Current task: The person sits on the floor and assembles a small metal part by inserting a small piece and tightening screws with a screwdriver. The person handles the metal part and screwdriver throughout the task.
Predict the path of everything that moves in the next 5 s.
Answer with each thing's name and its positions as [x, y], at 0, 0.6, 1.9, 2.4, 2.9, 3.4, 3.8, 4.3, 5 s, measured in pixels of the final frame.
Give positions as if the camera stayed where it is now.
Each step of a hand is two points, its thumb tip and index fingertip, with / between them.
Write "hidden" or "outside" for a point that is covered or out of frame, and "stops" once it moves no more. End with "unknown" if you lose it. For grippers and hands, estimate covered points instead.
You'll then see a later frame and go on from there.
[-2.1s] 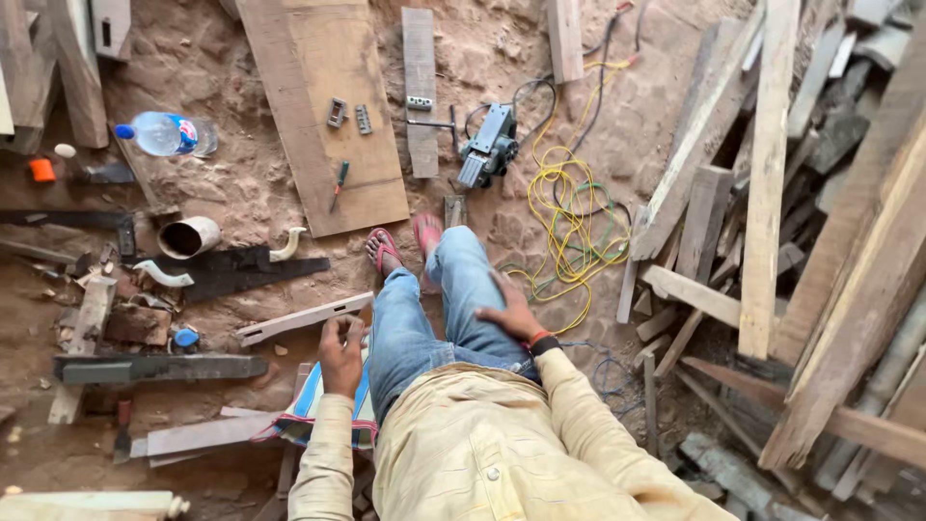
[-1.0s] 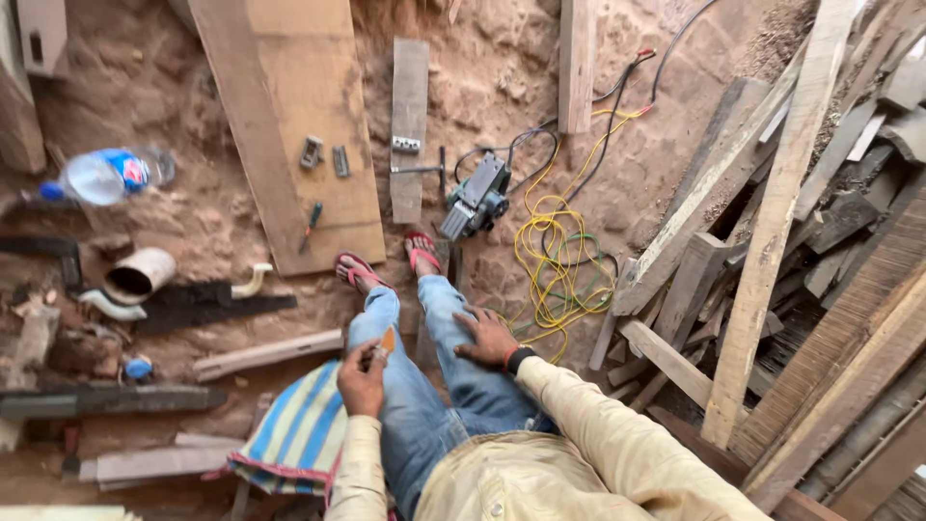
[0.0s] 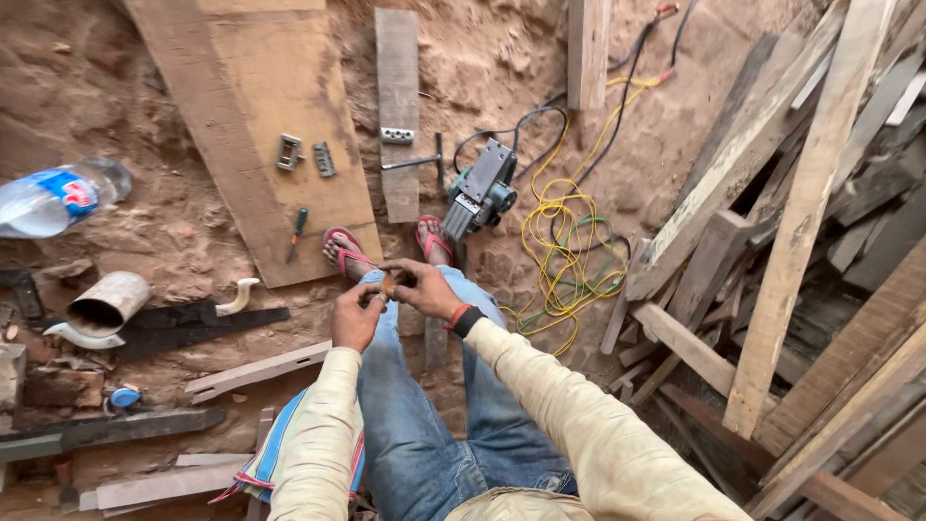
larger orange and dark sandpaper scrap: [386, 287] [391, 223] [329, 151] [337, 156] [338, 162] [337, 162] [324, 171] [308, 182] [308, 182]
left hand: [390, 284]/[389, 276] [385, 229]/[375, 213] [333, 154]/[320, 139] [337, 160]/[335, 153] [338, 159]/[331, 155] [334, 160]/[330, 159] [341, 164]/[338, 157] [344, 160]/[342, 158] [339, 154]/[340, 152]
right hand: [374, 286]/[362, 255] [400, 213]/[402, 209] [341, 151]/[340, 145] [349, 153]/[344, 149] [347, 158]/[346, 152] [347, 157]/[342, 151] [350, 147]/[345, 146] [353, 153]/[352, 151] [355, 146]/[354, 147]

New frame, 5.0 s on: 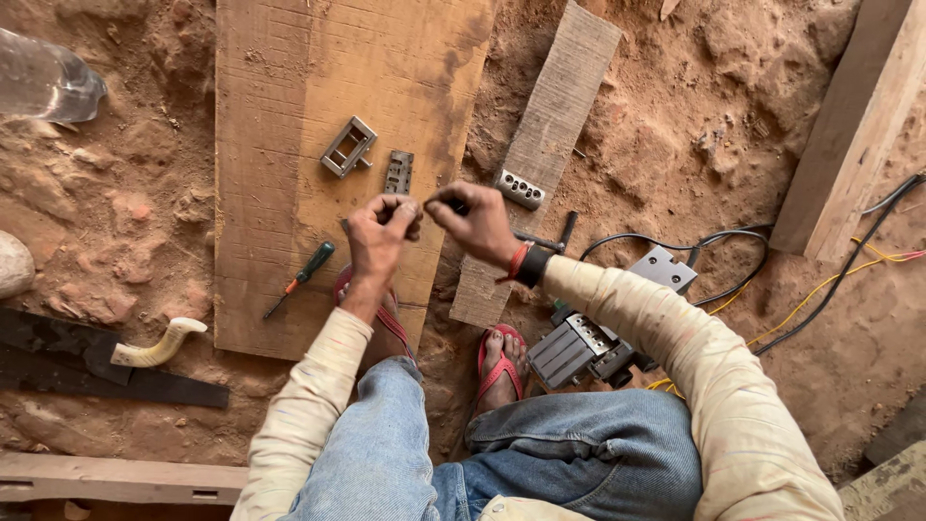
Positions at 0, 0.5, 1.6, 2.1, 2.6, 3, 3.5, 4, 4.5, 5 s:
rectangular metal blade-setting jig: [349, 146] [349, 146] [349, 146] [349, 146] [349, 146] [349, 146] [349, 146] [350, 142] [425, 145] [491, 144]
tiny sandpaper shim: hidden hidden hidden hidden [408, 179] [413, 155] hidden hidden hidden hidden
tiny sandpaper shim: hidden hidden [405, 144] [427, 130] stops
left hand: [409, 204]/[411, 202] [414, 144]/[415, 122] [391, 168]/[377, 141] [392, 167]/[393, 161] [397, 175]/[396, 179] [361, 191]/[357, 190] [363, 157]/[369, 161] [355, 175]/[345, 170] [418, 174]/[413, 174] [456, 181]/[451, 185]
right hand: [436, 202]/[434, 203] [430, 134]/[424, 134] [415, 145]/[407, 137] [408, 170]/[407, 163] [411, 188]/[420, 182] [421, 154]/[413, 144] [422, 165]/[415, 158] [442, 157]/[438, 140] [453, 126]/[420, 121] [523, 95]/[481, 112]

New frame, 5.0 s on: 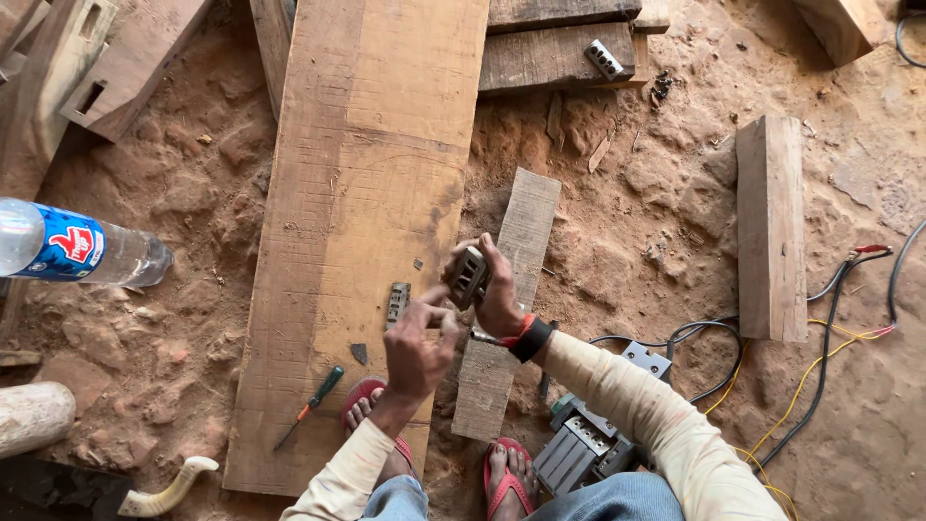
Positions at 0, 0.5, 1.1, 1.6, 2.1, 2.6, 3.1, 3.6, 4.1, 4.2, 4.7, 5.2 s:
rectangular metal blade-setting jig: [466, 276] [479, 246] [455, 347] [462, 338] [466, 334] [469, 335] [474, 334] [478, 338] [487, 336] stops
tiny sandpaper shim: hidden hidden hidden [476, 359] [480, 359] [484, 361] [490, 361] [498, 360] [508, 357] [508, 358] [507, 358] [515, 358]
tiny sandpaper shim: [418, 263] [418, 263] [418, 263] [418, 263] [418, 263] [418, 263] [418, 263] [418, 263] [418, 263] [418, 263] [418, 263] [421, 282]
left hand: [445, 310]/[442, 314] [432, 287]/[429, 276] [445, 338]/[444, 326] [466, 364]/[466, 353] [472, 361]/[470, 353] [480, 369]/[481, 357] [487, 374]/[485, 354] [365, 329]/[359, 319] [359, 345]/[357, 336] [368, 335]/[366, 327] [407, 294]/[403, 288] [413, 293]/[413, 280]
right hand: [489, 240]/[460, 256] [506, 194]/[476, 223] [494, 318]/[457, 333] [506, 324]/[461, 336] [510, 324]/[463, 336] [514, 325]/[466, 337] [519, 325]/[472, 336] [530, 322]/[484, 332] [539, 322]/[497, 328] [539, 322]/[498, 328] [537, 323]/[497, 330] [547, 324]/[506, 332]

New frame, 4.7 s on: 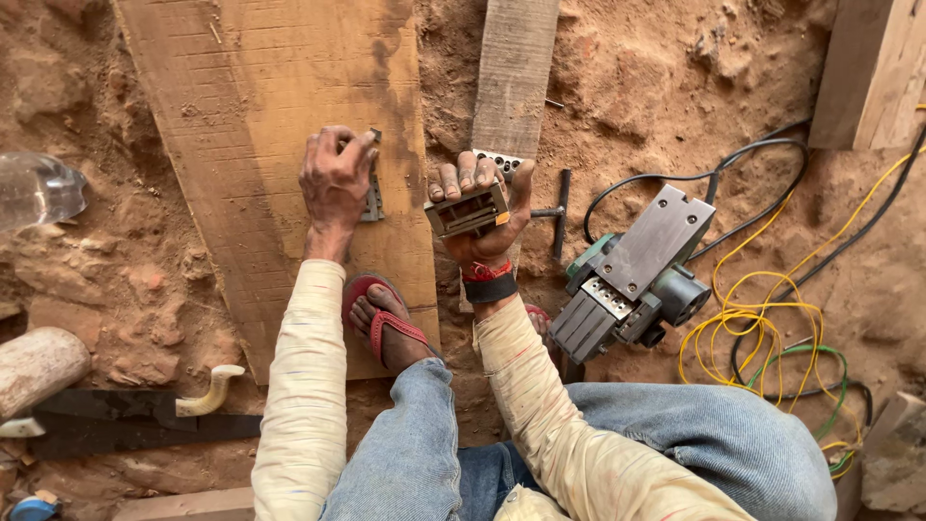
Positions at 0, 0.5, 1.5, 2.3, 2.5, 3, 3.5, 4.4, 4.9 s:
rectangular metal blade-setting jig: [467, 210] [476, 209] [486, 205] [491, 204] stops
slotted metal planer blade: [372, 200] [372, 200] [372, 200] [372, 200] [372, 200] [372, 200] [370, 193] [333, 168] [317, 162]
tiny sandpaper shim: [502, 219] [512, 216] [523, 212] stops
tiny sandpaper shim: [376, 135] [377, 135] [433, 199] [465, 229] [466, 229] [470, 237] stops
left hand: [374, 145]/[368, 138] [380, 143]/[376, 125] [420, 209]/[412, 195] [454, 244]/[458, 234] [460, 242]/[460, 230] [390, 211]/[377, 193] [365, 227]/[356, 157] [339, 189]/[308, 158] [312, 155]/[308, 153]
right hand: [537, 166]/[484, 187] [549, 165]/[496, 187] [560, 164]/[507, 181] [565, 166]/[512, 178] [566, 165]/[512, 179] [572, 165]/[520, 179] [568, 164]/[518, 183] [558, 164]/[510, 182] [560, 164]/[514, 182]

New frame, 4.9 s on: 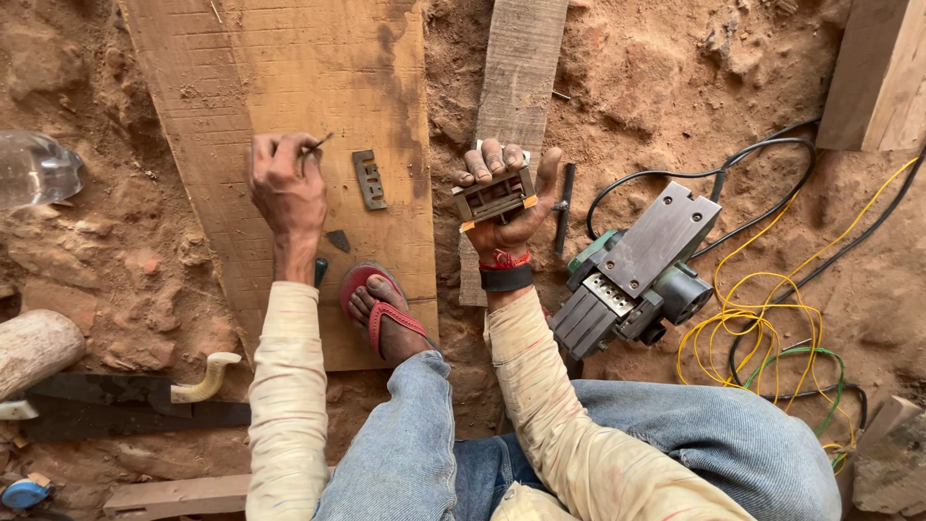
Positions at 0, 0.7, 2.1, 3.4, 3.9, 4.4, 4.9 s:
rectangular metal blade-setting jig: [495, 197] [491, 197] [493, 208] [481, 232] stops
slotted metal planer blade: [315, 145] [312, 148] [509, 215] [498, 222] [498, 221] [495, 224] [491, 229]
left hand: [311, 139]/[307, 137] [344, 174]/[281, 130] [464, 232]/[515, 211] [460, 230]/[520, 181] [457, 230]/[518, 183] [458, 229]/[516, 185] [459, 236]/[525, 190]
right hand: [563, 154]/[516, 171] [562, 155]/[510, 171] [556, 145]/[491, 181] [545, 144]/[465, 158] [546, 144]/[466, 155] [544, 145]/[461, 156] [542, 147]/[477, 164]

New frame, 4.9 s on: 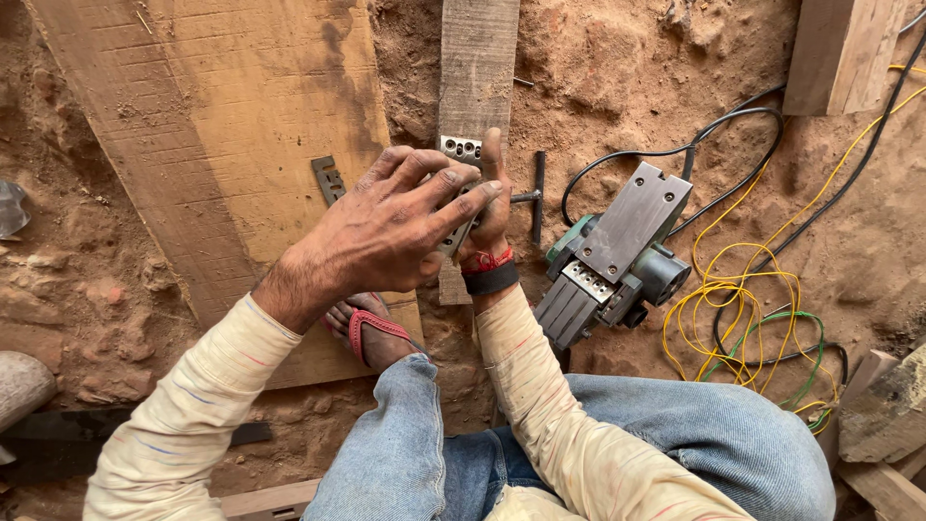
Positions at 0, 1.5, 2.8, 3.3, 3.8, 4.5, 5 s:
rectangular metal blade-setting jig: [454, 232] [530, 169] [482, 180] [465, 191] [467, 194] [472, 190] [462, 185]
slotted metal planer blade: [459, 229] [526, 164] [493, 174] hidden hidden [481, 187] [471, 183]
shiny metal clamp plate with holes: [463, 148] [458, 148] [456, 167] [460, 191] [460, 194] [464, 187] [455, 182]
left hand: [429, 236]/[491, 184] [460, 158]/[450, 128] [451, 183]/[480, 120] [445, 224]/[509, 158] [455, 228]/[496, 147] [461, 229]/[466, 144] [453, 223]/[460, 142]
right hand: [508, 136]/[443, 160] [578, 130]/[540, 124] [545, 135]/[496, 133] [510, 131]/[448, 140] [506, 131]/[458, 140] [511, 133]/[458, 136] [469, 182]/[456, 134]

